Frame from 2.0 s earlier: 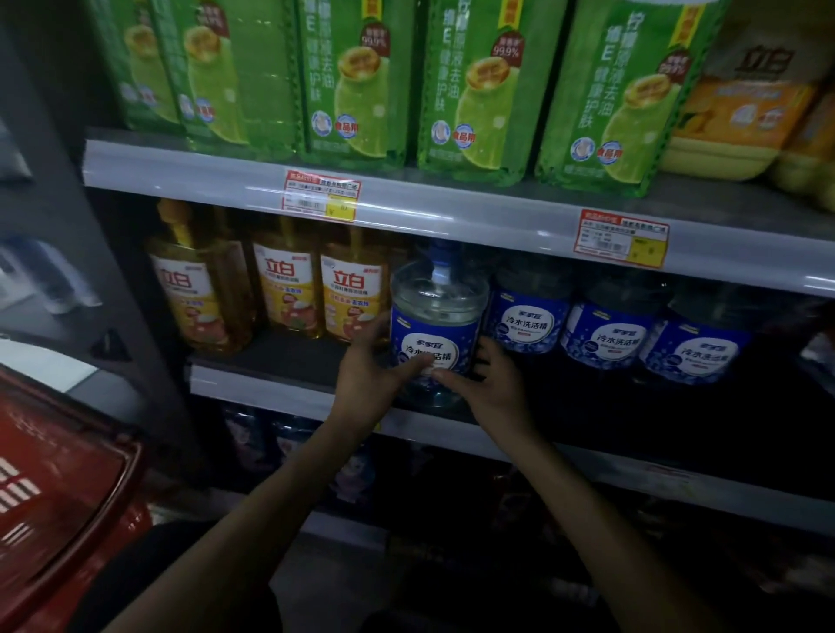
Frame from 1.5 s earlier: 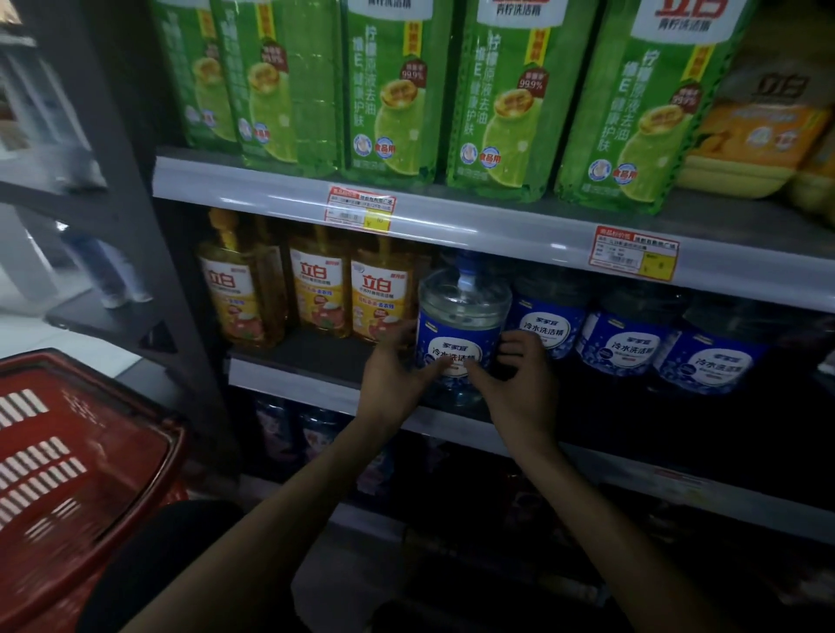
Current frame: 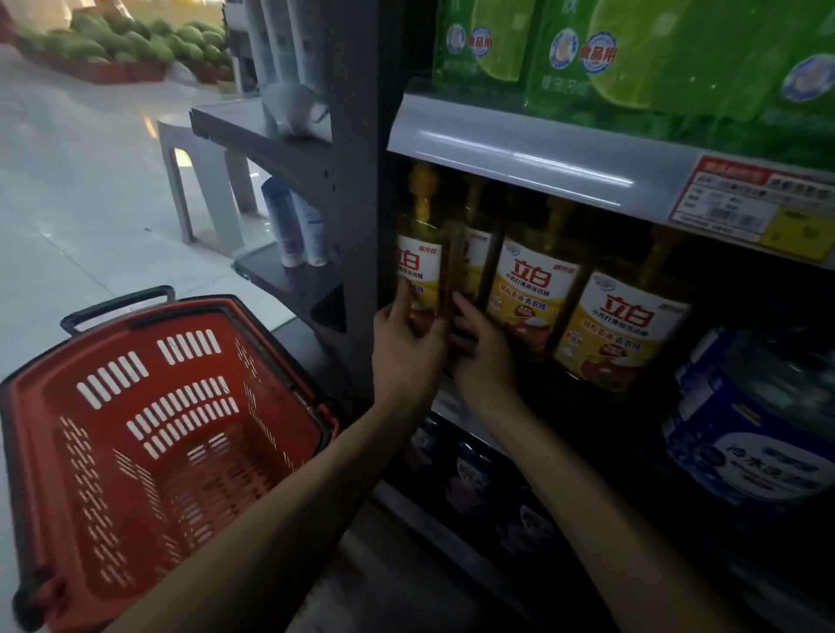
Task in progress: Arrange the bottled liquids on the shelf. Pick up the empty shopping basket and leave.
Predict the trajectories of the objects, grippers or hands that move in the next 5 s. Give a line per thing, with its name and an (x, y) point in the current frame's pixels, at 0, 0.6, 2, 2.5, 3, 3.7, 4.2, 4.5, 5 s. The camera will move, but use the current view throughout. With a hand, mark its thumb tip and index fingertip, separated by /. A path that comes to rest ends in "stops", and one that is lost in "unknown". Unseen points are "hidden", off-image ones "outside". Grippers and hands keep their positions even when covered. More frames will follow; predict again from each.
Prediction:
yellow dish soap pump bottle: (423, 265) (427, 267) (435, 280) (435, 280) (435, 280) (435, 280) (435, 280) (435, 280) hidden
red plastic shopping basket: (163, 457) (163, 457) (163, 457) (163, 457) (163, 457) (163, 457) (163, 457) (166, 455) (90, 421)
left hand: (448, 310)/(427, 271) (440, 313)/(426, 273) (512, 360)/(509, 314) (549, 351)/(535, 310) (476, 422)/(465, 338) (47, 526)/(27, 390) (62, 517)/(11, 446) (101, 458)/outside outside
right hand: (448, 328)/(451, 297) (427, 319)/(449, 305) (539, 383)/(595, 330) (570, 407)/(632, 340) (490, 418)/(543, 338) (218, 458)/(281, 309) (187, 471)/(232, 374) (233, 419)/(257, 348) (170, 328)/(185, 316)

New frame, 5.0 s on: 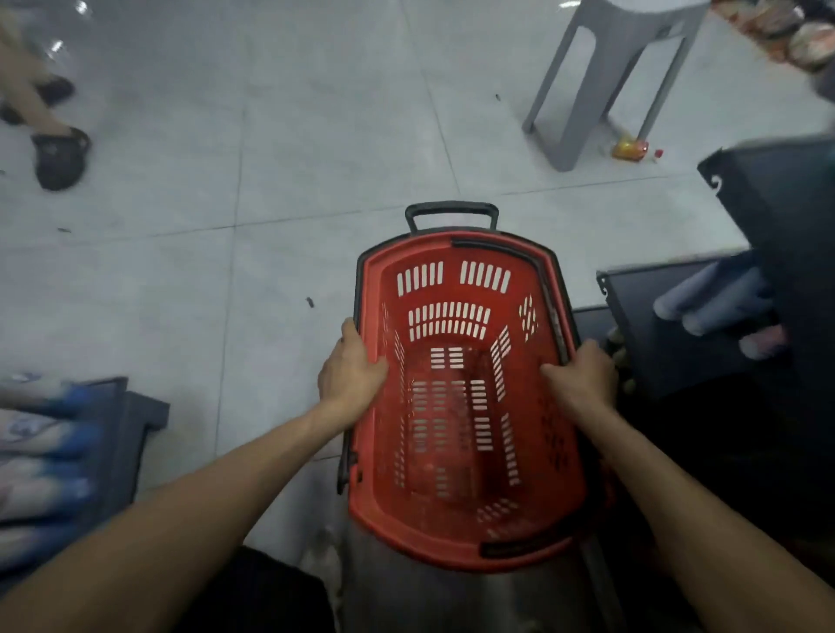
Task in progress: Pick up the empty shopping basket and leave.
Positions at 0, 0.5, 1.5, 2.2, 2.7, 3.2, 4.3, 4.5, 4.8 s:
red plastic shopping basket: (463, 398) outside outside outside outside outside outside outside outside

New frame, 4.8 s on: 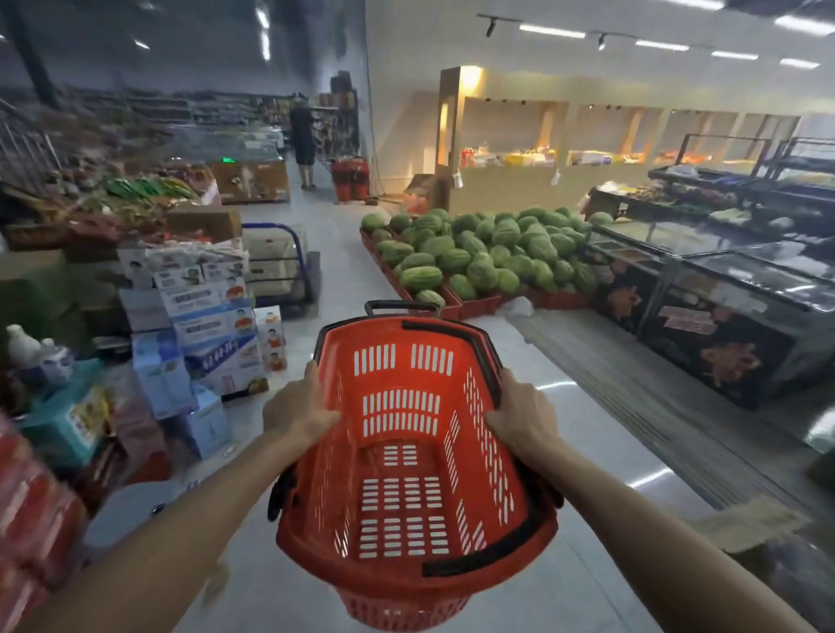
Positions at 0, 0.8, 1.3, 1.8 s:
red plastic shopping basket: (408, 457) (381, 337) (374, 366) (379, 391)
left hand: (341, 409)/(316, 370) (353, 325)/(336, 308) (347, 365)/(339, 367) (357, 391)/(353, 393)
right hand: (475, 398)/(494, 385) (411, 320)/(425, 319) (399, 357)/(407, 355) (401, 390)/(408, 389)

